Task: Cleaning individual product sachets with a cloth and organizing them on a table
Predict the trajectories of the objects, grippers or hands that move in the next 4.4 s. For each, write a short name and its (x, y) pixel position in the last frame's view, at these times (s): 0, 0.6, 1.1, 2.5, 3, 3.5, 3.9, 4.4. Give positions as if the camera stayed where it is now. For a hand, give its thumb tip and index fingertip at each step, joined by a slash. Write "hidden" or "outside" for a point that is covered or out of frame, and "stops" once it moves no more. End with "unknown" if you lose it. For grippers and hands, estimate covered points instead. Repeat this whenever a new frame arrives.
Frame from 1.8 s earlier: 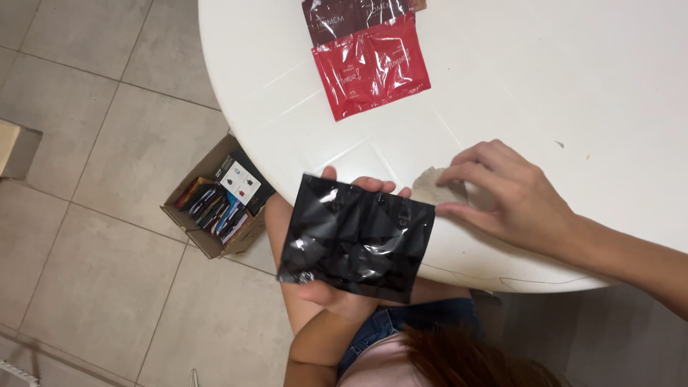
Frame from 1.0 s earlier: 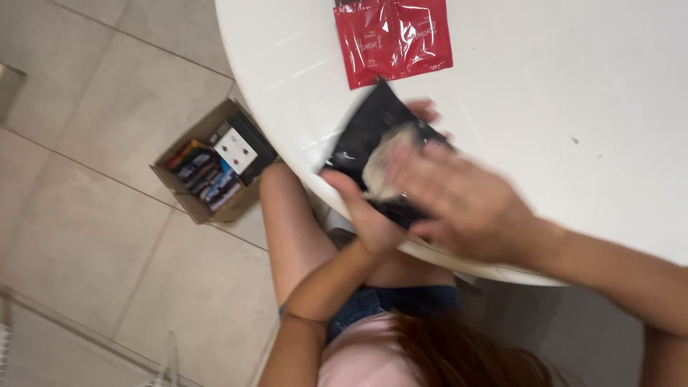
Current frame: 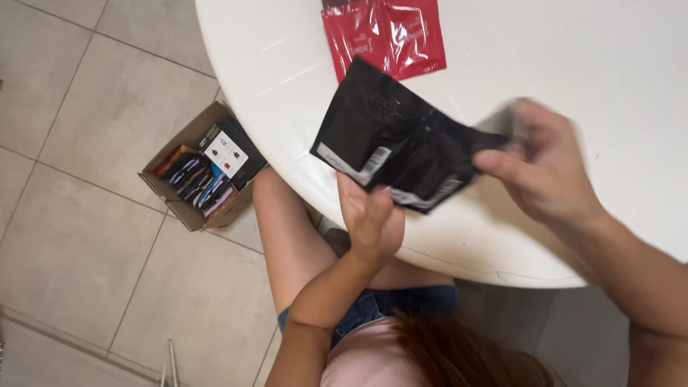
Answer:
black sachet: (403, 140) (409, 136) (368, 140) hidden outside hidden hidden hidden
small beige cloth: (503, 124) (398, 197) (405, 207) (422, 147) (422, 147) (402, 175) (506, 110) (429, 125)
bright red Humor sachet: (385, 37) (385, 37) (385, 37) (385, 37) (385, 37) (390, 68) (435, 150) (425, 146)
left hand: (382, 199)/(353, 128) (347, 190)/(402, 146) (332, 161)/(376, 127) (496, 223)/(518, 200) (415, 179)/(417, 155) (386, 109)/(397, 104) (419, 210)/(438, 193) (426, 230)/(428, 195)
right hand: (483, 162)/(490, 137) (414, 209)/(394, 148) (402, 254)/(391, 158) unknown

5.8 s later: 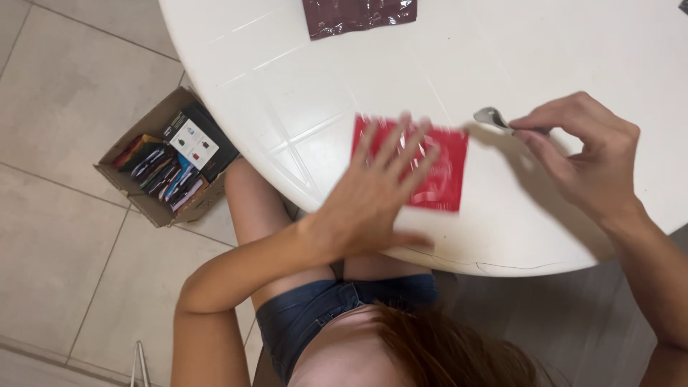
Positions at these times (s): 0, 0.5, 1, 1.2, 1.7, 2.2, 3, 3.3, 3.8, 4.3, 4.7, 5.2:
small beige cloth: (492, 118) (463, 105) (384, 164) (402, 164) (445, 60) (445, 60) (445, 60) (445, 60) (445, 60) (493, 83) (448, 157) (437, 168)
bright red Humor sachet: (411, 163) (410, 134) (386, 112) (384, 111) (213, 124) (460, 206) outside outside stops
maroon Homem sachet: (360, 15) (360, 15) (360, 15) (360, 15) (360, 15) (360, 15) (360, 15) (360, 15) (379, 117) (368, 131) (372, 124) (376, 115)
left hand: (436, 255)/(445, 151) (400, 157)/(419, 140) (318, 179)/(379, 136) (353, 154)/(404, 142) (195, 148)/(191, 108) (483, 225)/(504, 207) (477, 217)/(492, 171) (482, 230)/(492, 204) (404, 224)/(408, 198) (427, 233)/(414, 188) (435, 242)/(420, 194) (434, 238)/(420, 193)
right hand: (519, 129)/(522, 123) (499, 108)/(514, 95) (399, 256)/(388, 173) (392, 251)/(388, 180) (529, 131)/(511, 118) (591, 239)/(525, 203) (631, 20)/(658, 2) outside (435, 91)/(460, 97) (484, 89)/(505, 92) (442, 151)/(449, 176) (436, 162)/(444, 169)

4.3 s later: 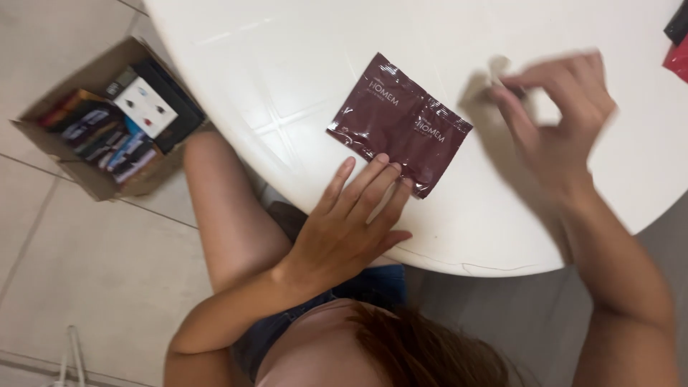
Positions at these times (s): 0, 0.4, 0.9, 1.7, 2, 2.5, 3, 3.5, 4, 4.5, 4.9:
small beige cloth: (498, 77) (444, 152) (429, 162) (386, 134) (386, 134) (382, 88) (443, 50) (588, 59) (551, 24) (509, 31) (455, 62)
maroon Homem sachet: (400, 125) (393, 118) (393, 109) (373, 118) (371, 117) (380, 127) (411, 116) (506, 284) (490, 92) (477, 73) (451, 87)
left hand: (417, 232)/(407, 183) (423, 241)/(412, 190) (421, 237)/(411, 188) (410, 234)/(406, 187) (407, 233)/(405, 187) (409, 231)/(406, 188) (408, 225)/(408, 187) (444, 238)/(448, 234) (458, 25)/(442, 44) (443, 25)/(424, 35) (443, 33)/(423, 22)
right hand: (486, 82)/(507, 88) (438, 144)/(443, 172) (429, 155)/(436, 164) (385, 121)/(390, 146) (384, 126)/(395, 131) (371, 80)/(375, 91) (442, 33)/(441, 46) (597, 38)/(612, 43) (554, 19)/(563, 13) (499, 43)/(503, 30) (450, 77)/(452, 71)

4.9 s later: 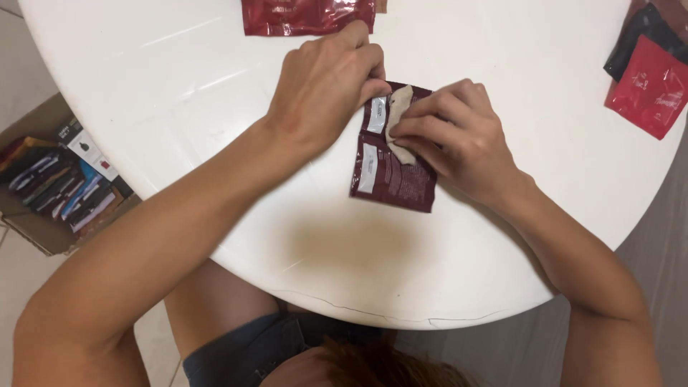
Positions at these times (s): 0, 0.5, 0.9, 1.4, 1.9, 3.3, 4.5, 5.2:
small beige cloth: (400, 120) (420, 146) (455, 154) (500, 137) (500, 137) (496, 128) hidden (440, 109)
maroon Homem sachet: (398, 148) (409, 136) (415, 120) (500, 84) hidden (637, 105) stops
crimson Essencial sachet: (307, 16) (307, 16) (307, 16) (307, 16) (307, 16) (424, 119) (396, 123) (396, 104)
left hand: (389, 87)/(368, 78) (386, 84)/(368, 75) (362, 68)/(367, 72) (432, 58)/(426, 64) (462, 95)/(455, 93) (423, 137)/(428, 79) (413, 158)/(421, 29) (409, 154)/(431, 89)
right hand: (397, 135)/(399, 129) (422, 157)/(429, 151) (451, 161)/(454, 161) (544, 112)/(551, 47) unknown

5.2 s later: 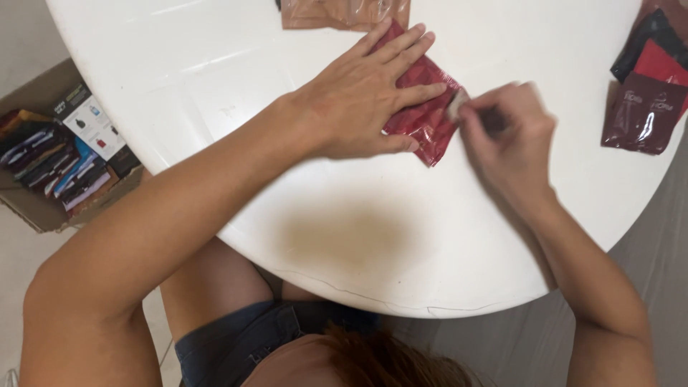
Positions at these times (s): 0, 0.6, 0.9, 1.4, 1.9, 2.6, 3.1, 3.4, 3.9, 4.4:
small beige cloth: (457, 105) (531, 75) (557, 74) (468, 105) (453, 80) (542, 71) (594, 30) (534, 33) outside (459, 17)
crimson Essencial sachet: (417, 97) (454, 80) (440, 100) (440, 94) (436, 80) (420, 151) (497, 27) (469, 75) (471, 63) (485, 22)
left hand: (425, 148)/(450, 85) (439, 97)/(403, 98) (411, 105)/(421, 104) (425, 124)/(434, 111) (419, 143)/(428, 102) (440, 203)/(477, 150) (478, 2)/(493, 10) (453, 28)/(476, 41) (455, 19)/(490, 35) outside
right hand: (458, 115)/(463, 122) (550, 73)/(559, 73) (578, 63)/(583, 64) (465, 135)/(465, 132) (463, 93)/(456, 95) (577, 76)/(560, 47) (621, 13)/(611, 29) (558, 27)/(543, 17) (566, 25)/(558, 29) (437, 110)/(458, 15)

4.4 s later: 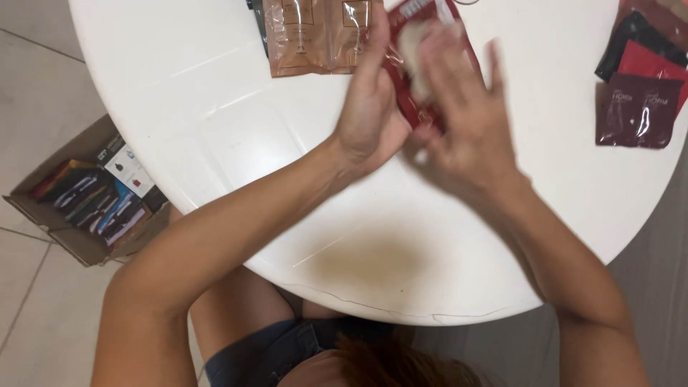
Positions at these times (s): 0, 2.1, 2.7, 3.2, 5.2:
small beige cloth: (419, 54) hidden (517, 32) (439, 38) (546, 56)
crimson Essencial sachet: (428, 62) hidden (616, 87) (616, 87) hidden
tan sachet: (320, 34) (327, 26) (385, 39) (423, 51) (407, 146)
left hand: (377, 18)/(447, 19) (306, 16)/outside (367, 15)/(360, 8) (418, 90)/(427, 54) (417, 153)/(389, 83)

